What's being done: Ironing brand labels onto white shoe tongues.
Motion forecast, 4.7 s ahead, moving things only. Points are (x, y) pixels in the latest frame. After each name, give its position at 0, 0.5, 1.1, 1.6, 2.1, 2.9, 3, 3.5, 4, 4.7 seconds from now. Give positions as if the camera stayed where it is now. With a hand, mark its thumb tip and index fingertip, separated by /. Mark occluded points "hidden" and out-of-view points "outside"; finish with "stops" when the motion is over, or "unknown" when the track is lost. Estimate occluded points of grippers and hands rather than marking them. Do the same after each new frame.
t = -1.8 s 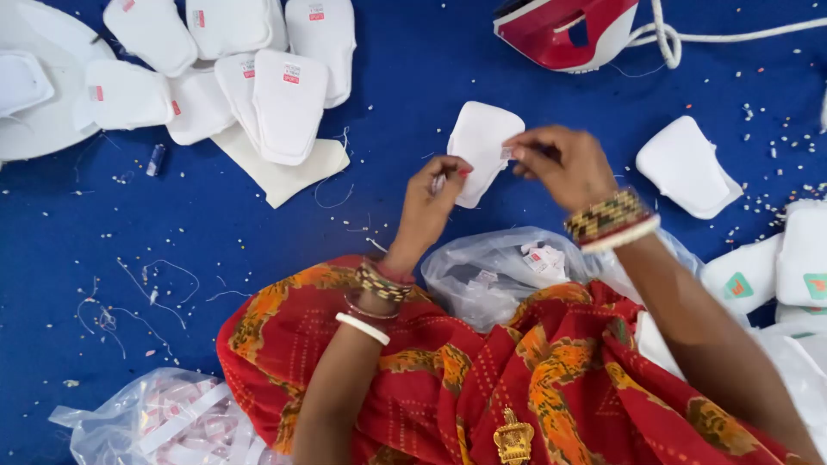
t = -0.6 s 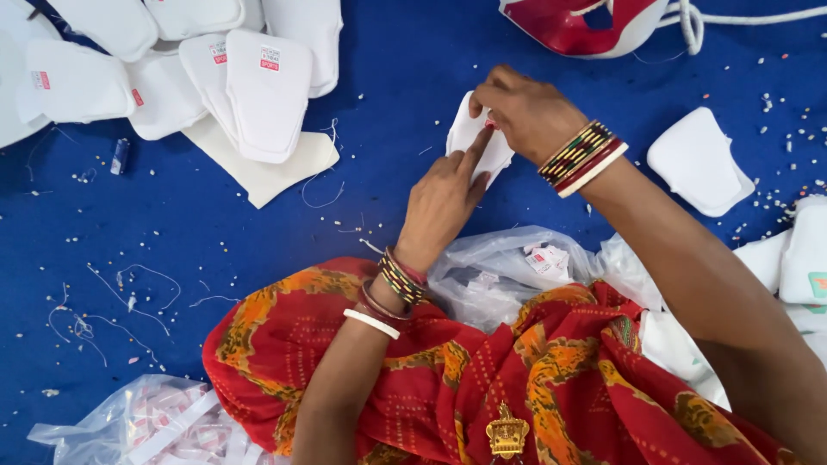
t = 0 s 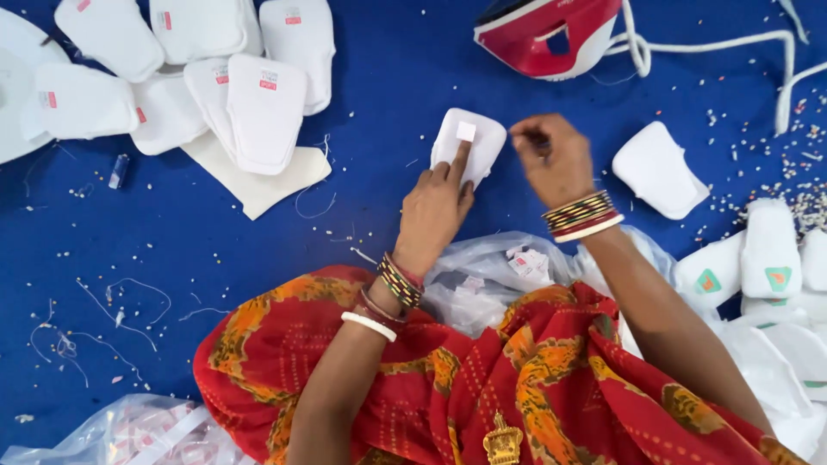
pink and white electric iron: (549, 36) (549, 36) (549, 36) (549, 36) (551, 14) (536, 122) (530, 113) (505, 102) (494, 93) (523, 15)
white shoe tongue: (467, 150) (456, 147) (470, 143) (506, 147) (517, 168) (533, 172) (529, 178) (526, 175) (514, 185) (194, 140)
small red-printed brand label: (465, 130) (493, 127) (478, 128) (490, 130) (489, 140) (209, 109) (150, 103) stops
left hand: (471, 185)/(467, 136) (472, 185)/(466, 137) (471, 186)/(464, 134) (465, 184)/(463, 132) (462, 183)/(455, 136) (458, 185)/(454, 148) (454, 183)/(446, 156) (454, 183)/(428, 178) (451, 187)/(405, 157) (271, 186)/(273, 176)
right hand: (521, 137)/(519, 128) (497, 130)/(494, 121) (478, 136)/(485, 122) (465, 136)/(478, 123) (538, 53)/(557, 33) (474, 133)/(504, 124) (473, 117)/(499, 106) (443, 110)/(468, 99) (433, 100)/(464, 85) (520, 87)/(549, 54)

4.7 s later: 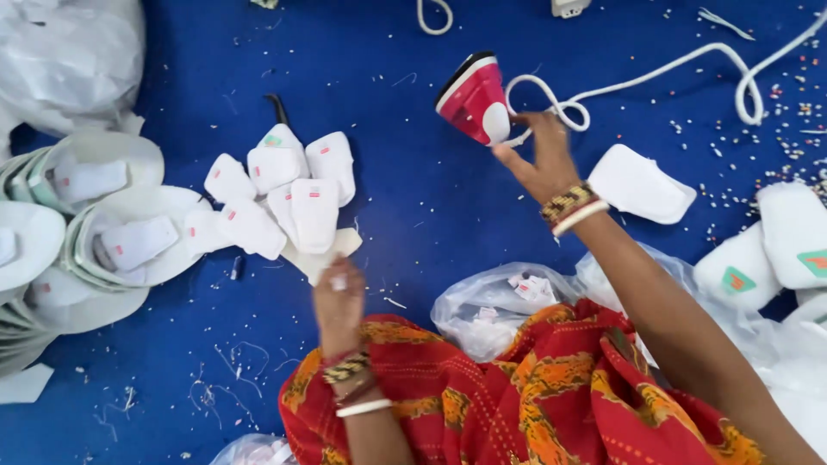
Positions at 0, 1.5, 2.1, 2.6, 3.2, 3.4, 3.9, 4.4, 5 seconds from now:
pink and white electric iron: (477, 103) (476, 123) (476, 123) (476, 123) (476, 123) (476, 123) (476, 123) (509, 176) (509, 175)
white shoe tongue: (641, 185) (641, 185) (641, 185) (468, 229) stops
bunch of small brand labels: (339, 282) (460, 266) (462, 265) hidden hidden hidden hidden hidden hidden
small red-printed brand label: hidden (453, 253) (487, 232) (479, 214) (472, 210) (470, 210) (466, 212) (468, 209) (466, 200)
left hand: (337, 265)/(339, 258) (457, 252)/(466, 225) (455, 247)/(467, 249) (473, 239)/(462, 225) (471, 242)/(463, 215) (472, 247)/(462, 214) (474, 252)/(458, 215) (478, 249)/(460, 211) (471, 238)/(458, 220)
right hand: (498, 151)/(518, 119) (479, 264)/(465, 252) (494, 235)/(488, 229) (484, 217)/(481, 212) (472, 214)/(479, 202) (469, 213)/(477, 203) (494, 183)/(523, 166) (474, 179)/(508, 155) (464, 193)/(492, 171)

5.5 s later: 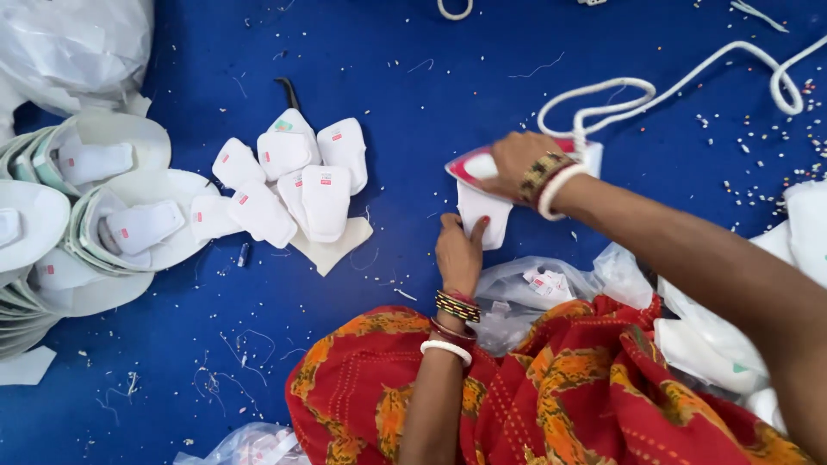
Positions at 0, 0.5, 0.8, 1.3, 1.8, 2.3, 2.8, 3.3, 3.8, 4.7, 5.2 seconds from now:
pink and white electric iron: (521, 165) (459, 82) (501, 80) (508, 89) (508, 89) (508, 89) (508, 89) (508, 89) (508, 89) (543, 152) (532, 168)
white shoe tongue: (485, 211) (452, 213) (303, 213) stops
white shoe tongue: (809, 229) (809, 229) (809, 229) (644, 210) (551, 200) (491, 193) (491, 193) (485, 199) (483, 197) (486, 193) (486, 203)
bunch of small brand labels: hidden hidden (316, 274) (449, 263) (430, 260) (442, 253) (453, 252) hidden hidden hidden hidden
small red-printed brand label: (469, 185) (454, 190) (279, 211) stops
small red-printed brand label: hidden hidden hidden hidden hidden hidden (479, 222) (490, 177) (490, 174) hidden hidden
left hand: (485, 219)/(458, 222) (441, 225)/(430, 232) (312, 250)/(314, 249) (451, 256)/(456, 243) (422, 252)/(439, 229) (444, 245)/(444, 217) (462, 235)/(471, 230) (485, 212)/(478, 192) (487, 216)/(480, 179) (491, 210)/(483, 175) (489, 212)/(462, 207)
right hand: (475, 179)/(508, 165) (449, 85)/(475, 72) (495, 114)/(514, 88) unknown

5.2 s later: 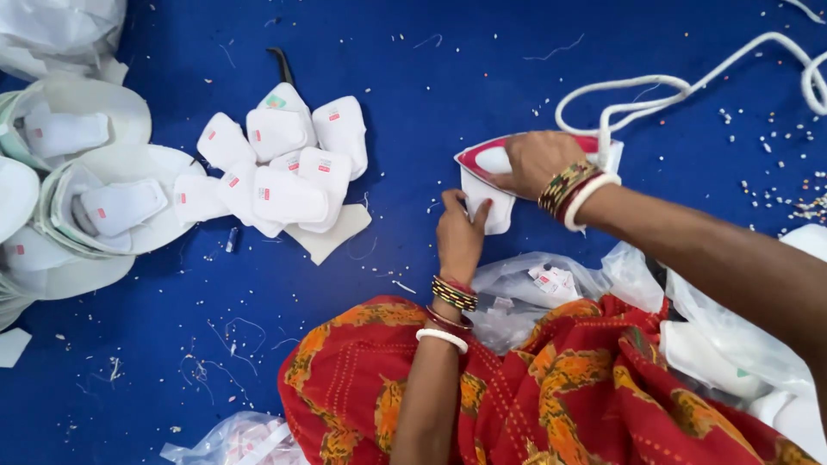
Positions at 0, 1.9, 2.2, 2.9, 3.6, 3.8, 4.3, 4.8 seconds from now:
pink and white electric iron: (536, 160) (520, 85) stops
white shoe tongue: (487, 195) (218, 144) stops
white shoe tongue: hidden (771, 288) (713, 170) (491, 199) (488, 203) (481, 201) stops
left hand: (487, 203)/(460, 197) (447, 242)/(459, 221) (439, 240)/(455, 209) (443, 231)/(458, 207) (494, 224)/(485, 206) (481, 221)/(477, 197) (486, 218)/(478, 192) (487, 219)/(475, 175)
right hand: (486, 182)/(518, 162) (791, 288)/(800, 239) (701, 200)/(728, 177) (455, 252)/(451, 234) (493, 181)/(493, 178) (491, 182)/(491, 178) (482, 176)/(470, 176) (475, 172)/(476, 169)

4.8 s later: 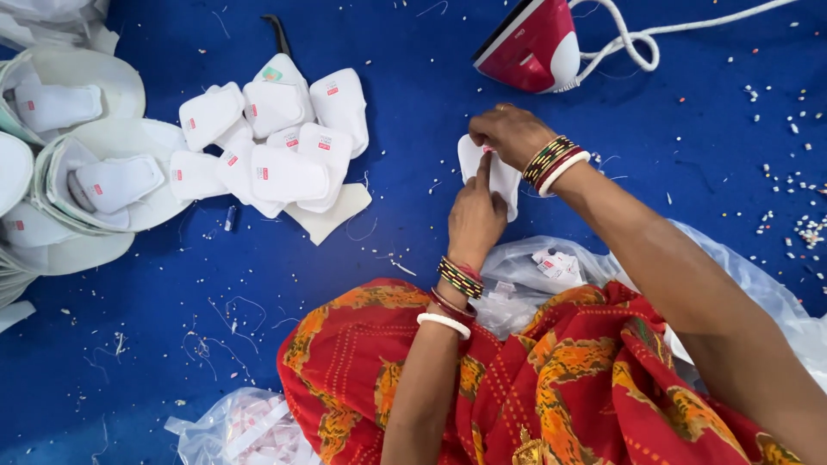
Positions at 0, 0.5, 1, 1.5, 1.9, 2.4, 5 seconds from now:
pink and white electric iron: (531, 48) (531, 48) (546, 96) (540, 106) (525, 130) (526, 141) (530, 54)
white shoe tongue: (488, 174) (494, 167) (489, 172) (490, 174) (490, 183) (484, 185) (260, 128)
small red-printed brand label: (487, 149) (489, 146) (483, 153) (238, 127) stops
left hand: (496, 196)/(483, 149) (498, 195)/(490, 149) (494, 196)/(486, 152) (495, 195)/(487, 156) (497, 192)/(464, 184) (493, 191)/(464, 195) (445, 219)/(467, 198)
right hand: (483, 145)/(484, 142) (559, 111)/(597, 83) (496, 101)/(539, 66) (487, 121)/(524, 98) (476, 149)/(506, 122) (484, 163)/(515, 133) unknown

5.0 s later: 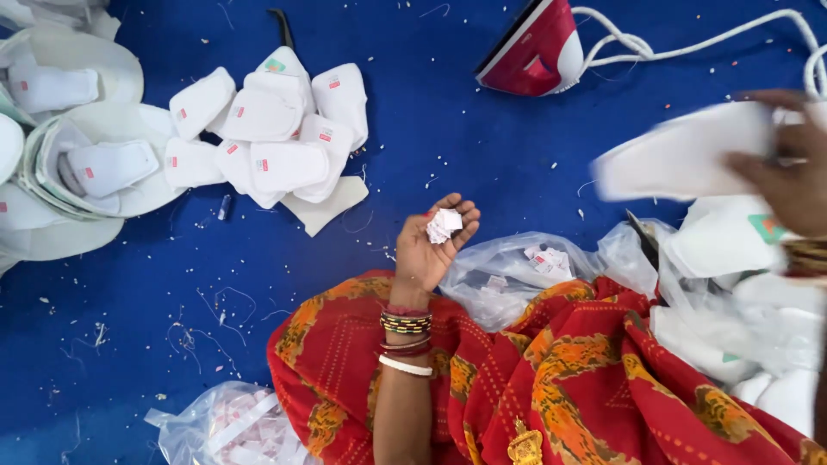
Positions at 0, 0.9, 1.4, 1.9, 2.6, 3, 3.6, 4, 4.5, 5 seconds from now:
pink and white electric iron: (534, 50) (534, 50) (534, 50) (534, 50) (534, 50) (534, 50) (546, 126) (537, 119) (520, 123) (514, 125)
bunch of small brand labels: (443, 226) (449, 230) (448, 206) hidden hidden hidden hidden hidden hidden hidden
small red-printed brand label: hidden (461, 212) (489, 180) (486, 160) (474, 148) (478, 146) (481, 146) (481, 149) hidden hidden
left hand: (435, 218)/(457, 198) (447, 212)/(461, 199) (468, 192)/(471, 188) (487, 188)/(479, 174) (485, 185)/(474, 148) (484, 186)/(473, 150) (488, 184)/(479, 147) (486, 185)/(478, 151) (490, 190)/(464, 178) (487, 194)/(447, 185)

